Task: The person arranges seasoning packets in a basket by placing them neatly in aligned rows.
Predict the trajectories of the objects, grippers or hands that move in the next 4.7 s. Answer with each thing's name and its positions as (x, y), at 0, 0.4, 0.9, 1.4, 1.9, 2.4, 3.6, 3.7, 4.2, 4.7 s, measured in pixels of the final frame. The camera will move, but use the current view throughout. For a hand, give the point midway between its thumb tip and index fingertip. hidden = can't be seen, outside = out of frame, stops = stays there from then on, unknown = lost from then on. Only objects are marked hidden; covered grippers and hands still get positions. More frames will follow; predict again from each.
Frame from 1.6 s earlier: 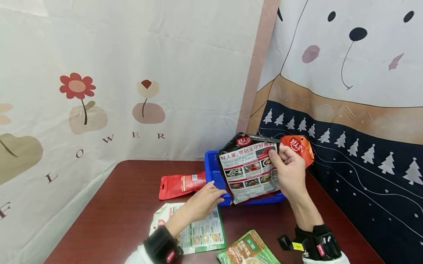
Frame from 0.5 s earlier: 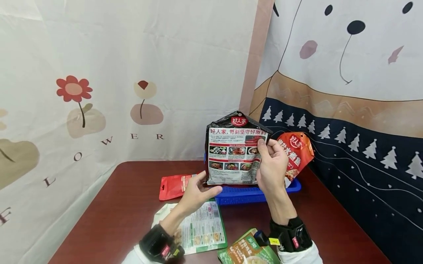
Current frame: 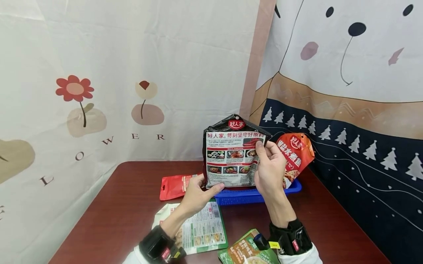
large black fish seasoning packet: (233, 154) (231, 154) (220, 148) (229, 151) (234, 154) (236, 150) (252, 149) (252, 151) (252, 156) (254, 161)
left hand: (224, 182) (222, 179) (212, 170) (212, 173) (215, 179) (231, 183) (228, 197) stops
right hand: (260, 140) (262, 138) (241, 148) (230, 153) (243, 148) (252, 143) (268, 139) (267, 141) (261, 146) (259, 152)

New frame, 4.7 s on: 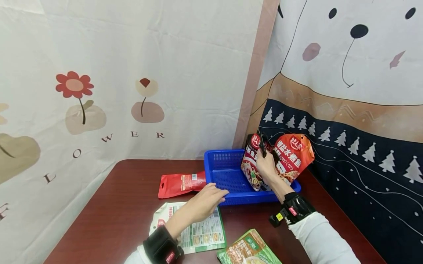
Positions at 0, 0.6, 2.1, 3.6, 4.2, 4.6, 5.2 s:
large black fish seasoning packet: (254, 161) (253, 165) (258, 167) (262, 165) stops
right hand: (259, 152) (258, 157) (274, 152) (237, 187) (230, 200) stops

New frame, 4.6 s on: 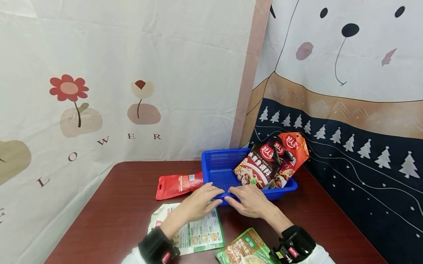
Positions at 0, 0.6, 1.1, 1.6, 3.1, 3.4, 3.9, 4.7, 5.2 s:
white and green mushroom soup packet: (189, 230) (189, 230) (189, 230) (187, 229) (168, 195) (167, 179) (181, 181) (198, 196) (199, 198)
left hand: (224, 198) (183, 189) (169, 204) (168, 213) (155, 174) (151, 163) (154, 161) (183, 170) (191, 172)
right hand: (230, 201) (230, 201) (229, 200) (228, 200) (228, 200) (229, 200) (228, 188) (204, 186) (204, 191)

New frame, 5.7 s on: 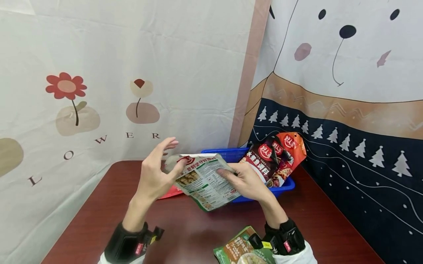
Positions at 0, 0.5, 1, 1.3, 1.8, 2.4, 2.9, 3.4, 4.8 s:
white and green mushroom soup packet: (204, 180) (218, 154) (224, 149) (224, 148) (222, 146) (219, 148) (230, 151) stops
left hand: (180, 151) (200, 160) (218, 174) (218, 174) (215, 170) (210, 167) (210, 166) (217, 170) (221, 174)
right hand: (216, 174) (235, 153) (240, 149) (240, 150) (242, 144) (237, 149) (236, 152) (242, 148) (244, 147)

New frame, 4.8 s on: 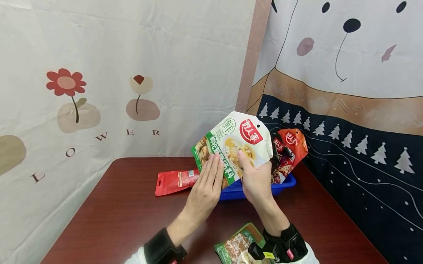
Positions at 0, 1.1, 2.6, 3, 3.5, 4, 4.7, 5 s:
white and green mushroom soup packet: (233, 149) (261, 140) (248, 157) (244, 160) (244, 161) (250, 163) stops
left hand: (221, 170) (229, 189) (226, 197) stops
right hand: (244, 144) (276, 132) (254, 148) (248, 154) (251, 159) (261, 159) (266, 162) (271, 161)

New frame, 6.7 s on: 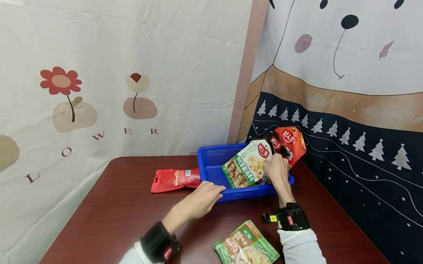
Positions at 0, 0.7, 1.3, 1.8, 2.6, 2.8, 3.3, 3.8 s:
white and green mushroom soup packet: (248, 164) (247, 165) (245, 168) (238, 170) stops
right hand: (270, 164) (271, 165) (274, 166) (273, 155) (233, 183) (231, 193) (233, 198) (234, 198)

